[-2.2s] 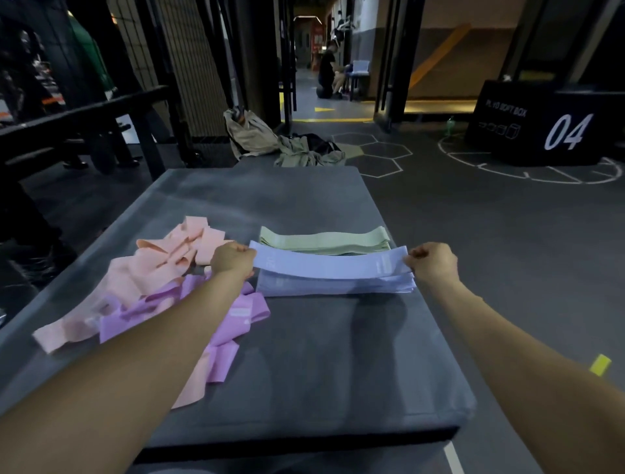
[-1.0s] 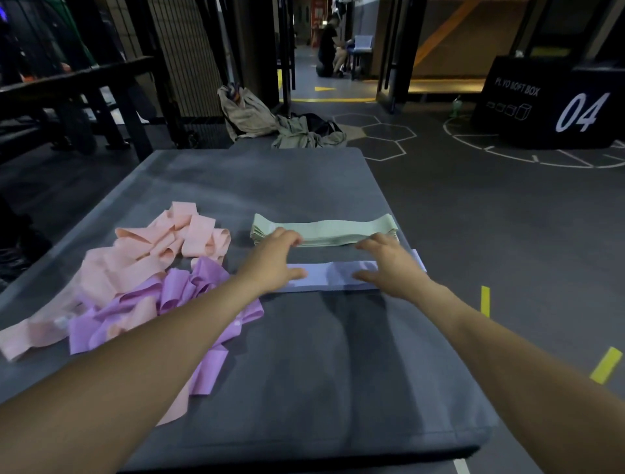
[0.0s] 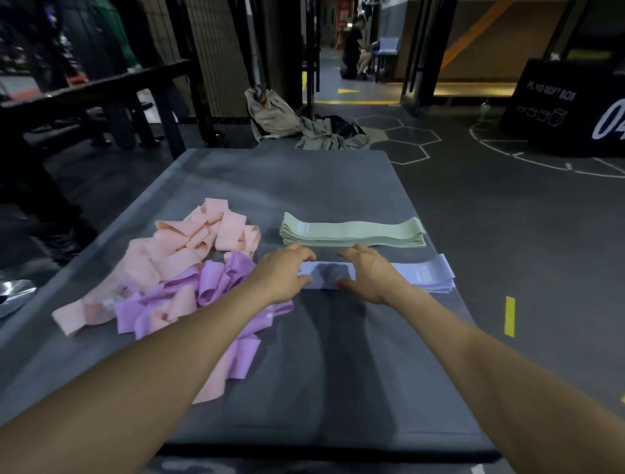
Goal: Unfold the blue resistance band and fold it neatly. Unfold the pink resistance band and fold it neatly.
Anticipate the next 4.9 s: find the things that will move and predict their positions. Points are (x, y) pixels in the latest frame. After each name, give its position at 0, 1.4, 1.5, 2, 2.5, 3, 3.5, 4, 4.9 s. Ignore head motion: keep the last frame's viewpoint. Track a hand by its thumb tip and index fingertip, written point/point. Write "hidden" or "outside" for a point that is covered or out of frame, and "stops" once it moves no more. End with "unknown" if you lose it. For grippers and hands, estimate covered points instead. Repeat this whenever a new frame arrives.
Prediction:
pink resistance band: hidden (128, 271) (119, 256) (128, 289) (130, 245) (267, 262) (309, 347) (308, 345) (271, 290)
bunch of purple resistance bands: (200, 290) (170, 292) (165, 281) (154, 301) stops
left hand: (310, 273)/(314, 253) (109, 248)/(107, 240) (99, 226)/(96, 216) (99, 230)/(106, 229) (116, 153)/(129, 151) (256, 177)/(257, 190) (262, 231)/(270, 244) (269, 249)/(259, 249) (276, 233)/(276, 216)
right hand: (334, 279)/(339, 249) (157, 240)/(171, 244) (145, 224)/(154, 230) (147, 254)/(161, 238) (145, 186)/(160, 194) (269, 182)/(284, 194) (325, 271)/(352, 277) (354, 252)/(369, 261) (290, 217)/(296, 234)

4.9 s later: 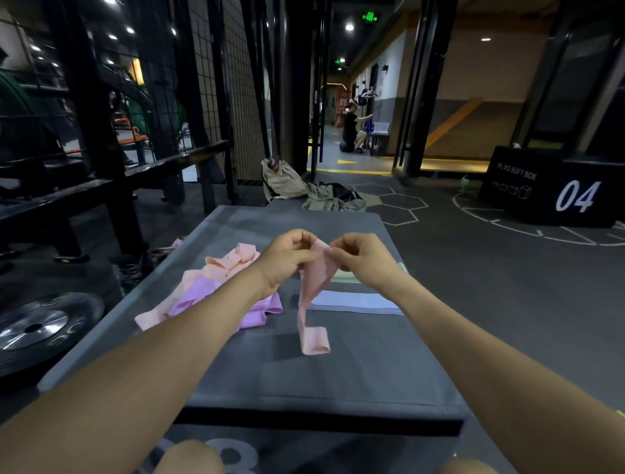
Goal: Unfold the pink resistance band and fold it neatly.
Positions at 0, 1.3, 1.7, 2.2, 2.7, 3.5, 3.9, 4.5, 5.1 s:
pink resistance band: (312, 288) (363, 281) (358, 330) (367, 340) (359, 341) (369, 338) stops
left hand: (316, 257)/(319, 246) (328, 284)/(331, 294) (326, 321)/(311, 324) (315, 321)/(312, 323) (289, 319)/(289, 324) (299, 318)/(298, 311) (333, 338)/(336, 331) (264, 312)/(267, 300) (224, 286)/(226, 280)
right hand: (325, 248)/(327, 258) (419, 255)/(416, 255) (415, 317)/(417, 333) (427, 327)/(426, 339) (434, 331)/(431, 337) (439, 334)/(440, 324) (390, 341)/(387, 334) (316, 320)/(314, 310) (258, 286)/(259, 278)

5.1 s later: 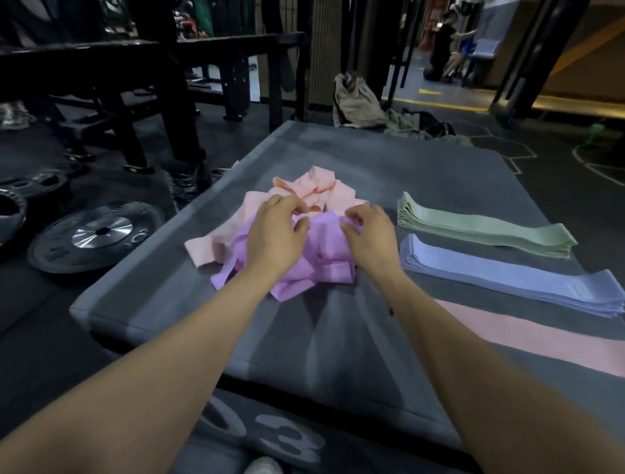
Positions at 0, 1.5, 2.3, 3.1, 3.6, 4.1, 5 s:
pink resistance band: hidden (449, 156) (565, 298) (524, 330) (591, 428) (563, 452) (549, 388)
left hand: (301, 217)/(305, 209) (453, 111)/(455, 105) (483, 275)/(481, 308) (531, 172)/(541, 191) outside outside (564, 215)/(599, 202)
right hand: (346, 224)/(347, 213) (522, 37)/(506, 36) outside (597, 244)/(609, 248) outside outside (540, 354)/(522, 299)

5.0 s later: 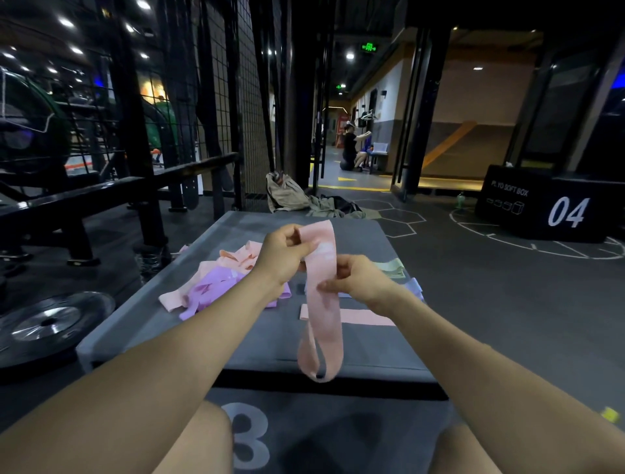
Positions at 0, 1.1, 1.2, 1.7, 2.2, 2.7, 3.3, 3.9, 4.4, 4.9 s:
pink resistance band: (324, 301) (312, 320) (309, 318) (307, 308) (311, 336) (318, 341) (340, 316) (361, 319) stops
left hand: (314, 243)/(313, 238) (267, 301)/(266, 298) (263, 304)/(262, 301) (253, 301)/(250, 296) (256, 312)/(257, 305) (255, 316)/(257, 318) (275, 295)/(276, 296) (303, 302)/(302, 301) (303, 300)/(302, 302) (303, 300)/(297, 299)
right hand: (321, 291)/(319, 276) (355, 323)/(367, 306) (349, 330)/(372, 320) (355, 317)/(352, 309) (368, 325)/(367, 334) (379, 336)/(393, 344) (406, 306)/(409, 313) (426, 308)/(429, 313) (432, 311)/(432, 314) (421, 310)/(426, 300)

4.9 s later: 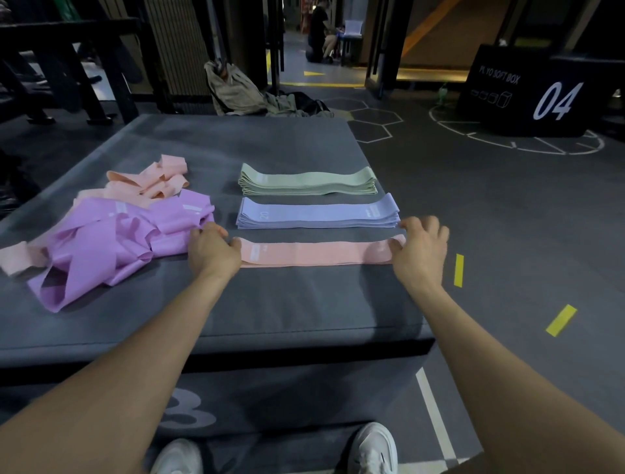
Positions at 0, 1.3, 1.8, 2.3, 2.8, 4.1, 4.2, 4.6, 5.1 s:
pink resistance band: (320, 253) (319, 254) (288, 263) stops
pink resistance band: hidden hidden hidden (142, 180) (108, 146) (212, 283) (209, 294) (190, 300) (160, 312)
left hand: (231, 237)/(224, 235) (258, 254)/(266, 239) (146, 181)/(148, 170) (120, 189)/(125, 182) (95, 146)/(88, 136) (200, 200)/(202, 208) (194, 203)/(196, 211) (163, 287)/(149, 288) (126, 226)/(108, 237)
right hand: (397, 237)/(403, 223) (317, 251)/(310, 240) (190, 182)/(186, 172) (165, 194)/(159, 194) (102, 111)/(92, 113) (238, 180)/(239, 188) (232, 194)/(233, 200) (245, 243)/(237, 246) (188, 260)/(168, 242)

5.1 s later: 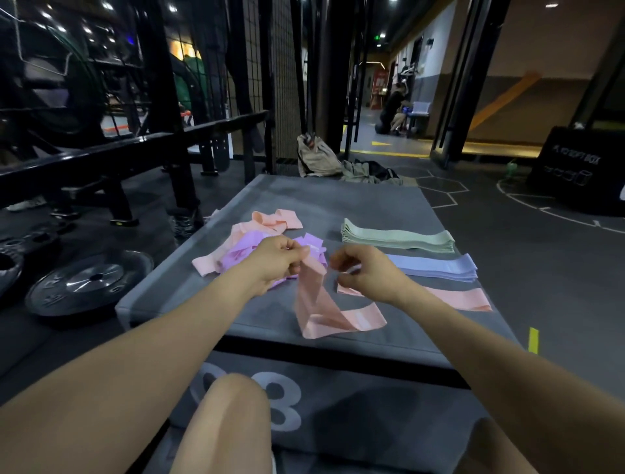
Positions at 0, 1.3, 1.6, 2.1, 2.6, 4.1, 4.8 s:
pink resistance band: (320, 308) (389, 276) (408, 263) (408, 285) (412, 292) (404, 293) (357, 288)
left hand: (307, 251)/(302, 256) (413, 243)/(406, 247) (368, 293)/(363, 293) (338, 272)/(339, 271) (350, 271)/(345, 269) (345, 282)/(346, 276) (267, 229)/(266, 220)
right hand: (341, 277)/(330, 265) (424, 219)/(431, 225) (470, 214)/(468, 221) (487, 268)/(489, 274) (482, 286)/(486, 288) (417, 293)/(415, 289) (302, 230)/(301, 224)

